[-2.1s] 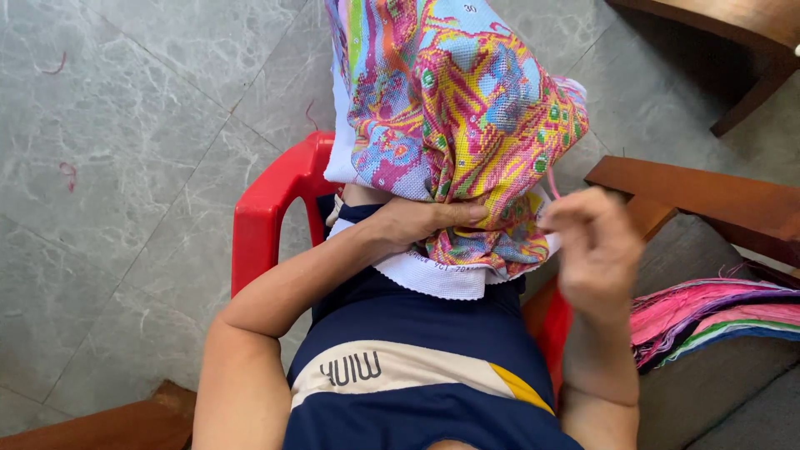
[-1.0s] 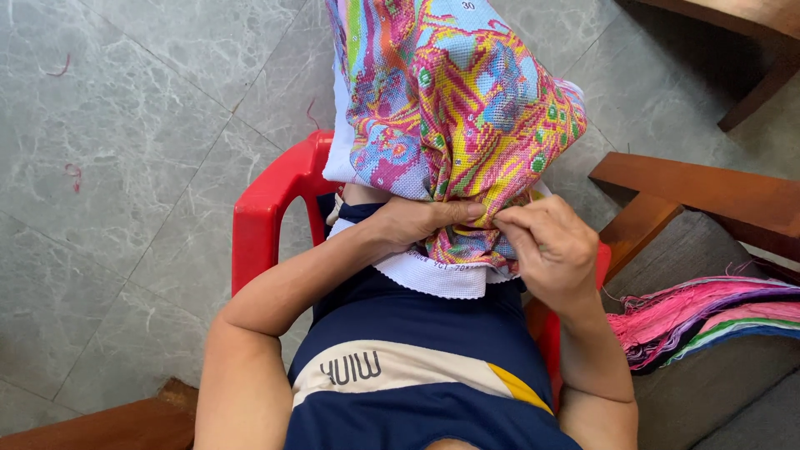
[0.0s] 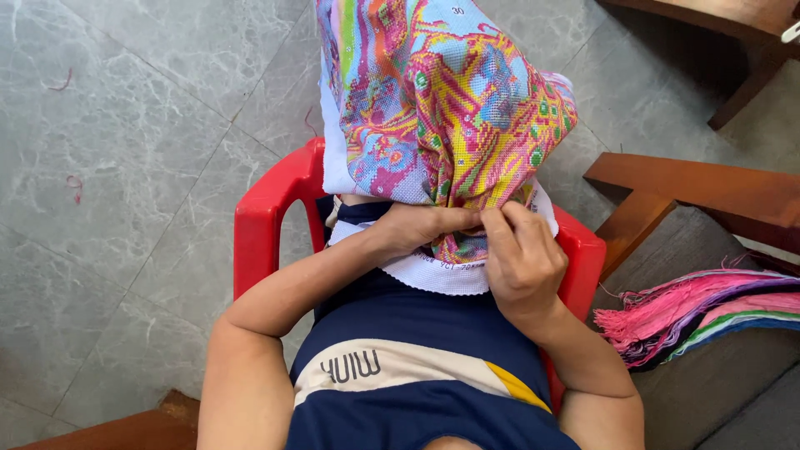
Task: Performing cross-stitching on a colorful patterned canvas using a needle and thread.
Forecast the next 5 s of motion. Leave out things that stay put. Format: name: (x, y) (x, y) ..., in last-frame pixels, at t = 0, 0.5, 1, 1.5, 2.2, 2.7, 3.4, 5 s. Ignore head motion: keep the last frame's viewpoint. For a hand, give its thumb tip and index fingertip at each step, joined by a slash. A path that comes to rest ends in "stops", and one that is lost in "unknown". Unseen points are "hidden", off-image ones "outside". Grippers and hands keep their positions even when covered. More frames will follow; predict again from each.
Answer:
needle with pink thread: (482, 215) (478, 315) (499, 220) (494, 219) (495, 218) (492, 216) (489, 218) (508, 214)
left hand: (490, 225)/(496, 195) (480, 199)/(491, 177) (488, 215)/(498, 188) (488, 216)/(499, 189) (490, 219)/(500, 190) (488, 215)/(497, 191) (480, 215)/(485, 198) (487, 225)/(494, 195)
right hand: (493, 216)/(488, 211) (505, 391)/(477, 387) (512, 226)/(506, 220) (505, 223)/(497, 217) (506, 223)/(498, 217) (502, 217)/(496, 213) (492, 217)/(492, 218) (536, 189)/(529, 199)

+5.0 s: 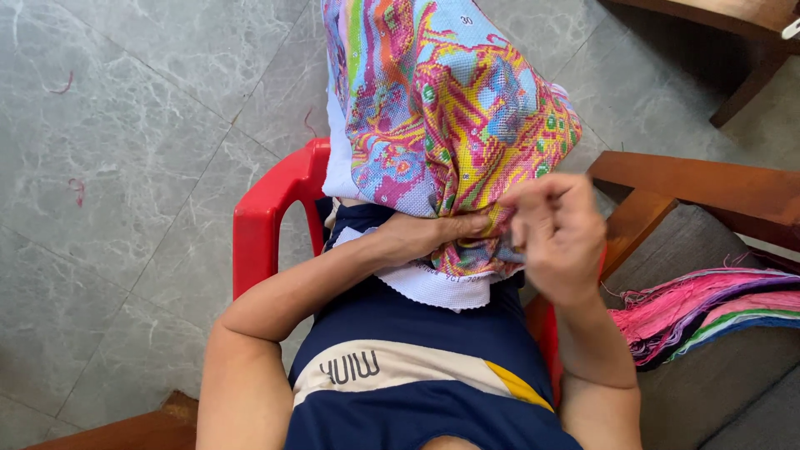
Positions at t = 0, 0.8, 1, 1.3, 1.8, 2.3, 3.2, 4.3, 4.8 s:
colorful cross-stitch canvas: (448, 138) (423, 123) (431, 115) (445, 97) (453, 78) (454, 75) stops
needle with pink thread: (502, 212) (480, 58) (480, 30) (469, 38) outside (557, 18) (485, 138) stops
left hand: (481, 224)/(489, 193) (419, 196)/(457, 218) (425, 201)/(449, 214) (440, 178)/(464, 195) (472, 140)/(489, 147) (470, 128)/(477, 123) (475, 142)/(488, 128) (477, 141)/(493, 133) (471, 132)/(488, 124)
right hand: (529, 187)/(523, 197) (523, 9)/(525, 15) outside outside/(477, 0) outside outside (495, 140)/(489, 135) (502, 140)/(493, 140) (489, 134)/(486, 137)

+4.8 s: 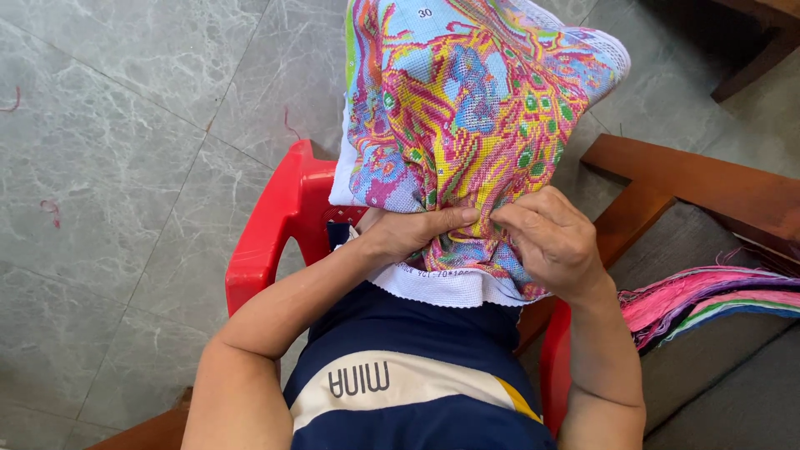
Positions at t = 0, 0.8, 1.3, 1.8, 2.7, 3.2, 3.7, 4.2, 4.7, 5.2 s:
needle with pink thread: (491, 219) (481, 227) (478, 236) (477, 273) (499, 229) stops
left hand: (477, 208)/(495, 188) (485, 234)/(502, 222) (488, 239)/(503, 217) (482, 225)/(499, 213) (486, 224)/(501, 213) (488, 223)/(503, 211) (490, 224)/(508, 216) (487, 219)/(505, 208) (488, 216)/(506, 201) (488, 214)/(508, 202)
right hand: (498, 216)/(495, 217) (488, 236)/(486, 228) (488, 235)/(488, 223) (446, 326)/(454, 323) (508, 232)/(504, 226) (509, 227)/(504, 224) (510, 227)/(505, 226) (511, 221)/(506, 219) (520, 227)/(503, 218) (516, 230)/(503, 223)

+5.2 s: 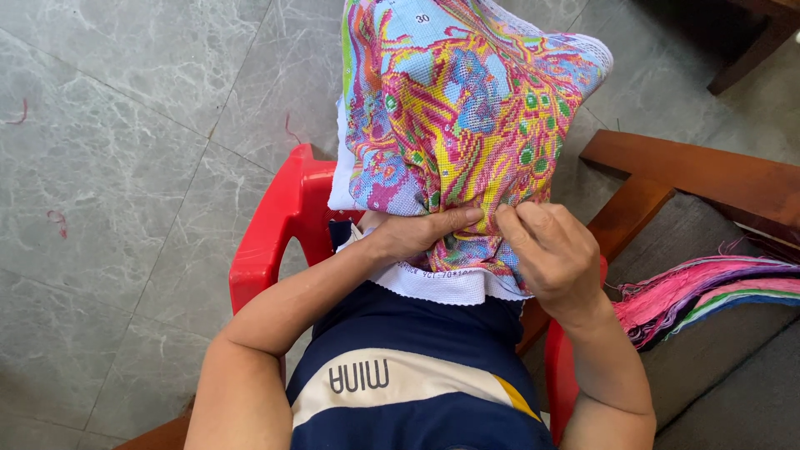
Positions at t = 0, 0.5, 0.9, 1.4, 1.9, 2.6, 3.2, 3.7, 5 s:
needle with pink thread: (496, 212) (494, 212) (492, 213) (498, 212) (494, 233) (490, 264) (507, 217) (487, 214) (487, 215)
left hand: (485, 204)/(505, 193) (477, 199)/(496, 189) (480, 206)/(498, 193) (489, 222)/(510, 211) (480, 237)/(496, 223) (478, 218)/(493, 206) (482, 210)/(494, 195) (485, 215)/(499, 198) (488, 211)/(503, 199)
right hand: (512, 218)/(500, 212) (516, 215)/(496, 214) (515, 214)/(496, 217) (514, 217)/(500, 215) (471, 241)/(464, 240) (479, 329)/(460, 313) (527, 213)/(519, 213) (507, 223)/(493, 214) (503, 223)/(495, 218)

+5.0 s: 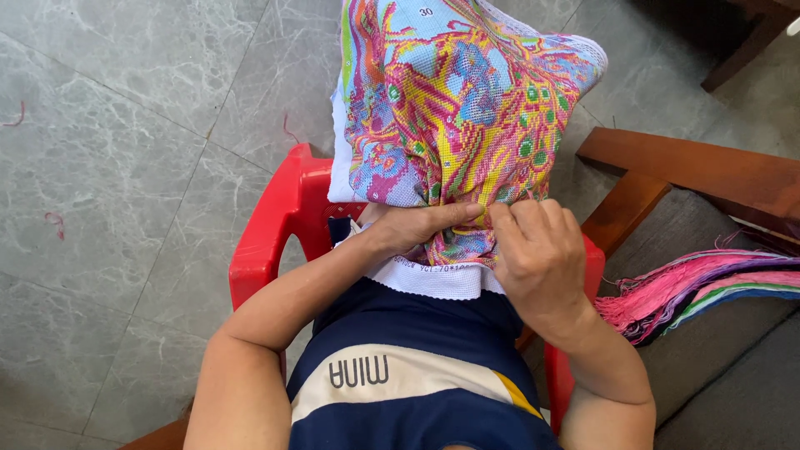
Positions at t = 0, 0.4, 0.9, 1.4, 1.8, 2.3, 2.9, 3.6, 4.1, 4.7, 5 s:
colorful cross-stitch canvas: (455, 132) (456, 131) (461, 131) (460, 133) (461, 133) (458, 131) (460, 130) (461, 130) (460, 136) (460, 138) (464, 147)
needle with pink thread: (489, 207) (489, 205) (489, 206) (496, 206) (495, 210) (494, 205) (495, 204) (492, 205) (486, 216) (484, 287) (494, 277)
left hand: (490, 204)/(505, 192) (482, 198)/(500, 185) (479, 196)/(497, 179) (485, 206)/(505, 198) (486, 211)/(507, 210) (486, 202)/(506, 198) (483, 200)/(504, 196) (489, 201)/(503, 189) (481, 219)/(495, 217) (482, 209)/(498, 195) (487, 233)/(505, 225)
right hand: (505, 215)/(497, 211) (509, 209)/(494, 204) (504, 205)/(493, 205) (507, 209)/(500, 204) (504, 211)/(497, 208) (514, 206)/(497, 205) (519, 201)/(499, 204) (512, 201)/(496, 206) (493, 215)/(486, 211) (453, 356)/(442, 350) (505, 283)/(493, 278)

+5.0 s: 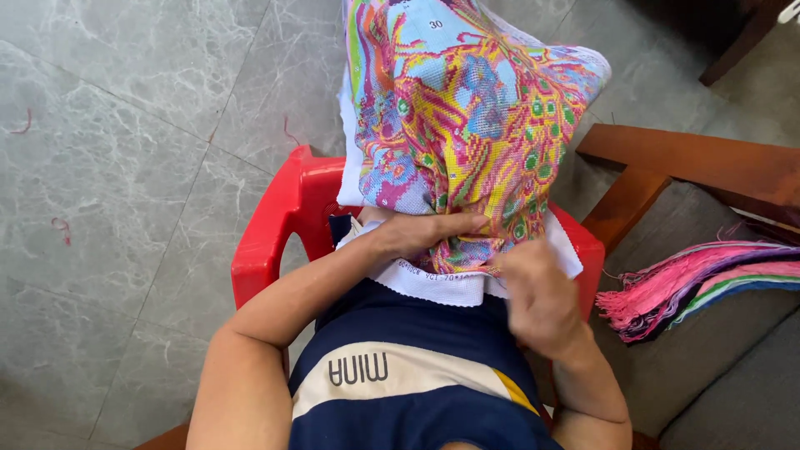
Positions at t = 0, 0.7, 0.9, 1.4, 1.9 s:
needle with pink thread: (492, 266) (500, 219) stops
right hand: (503, 272)/(492, 267) (510, 224)/(503, 218) stops

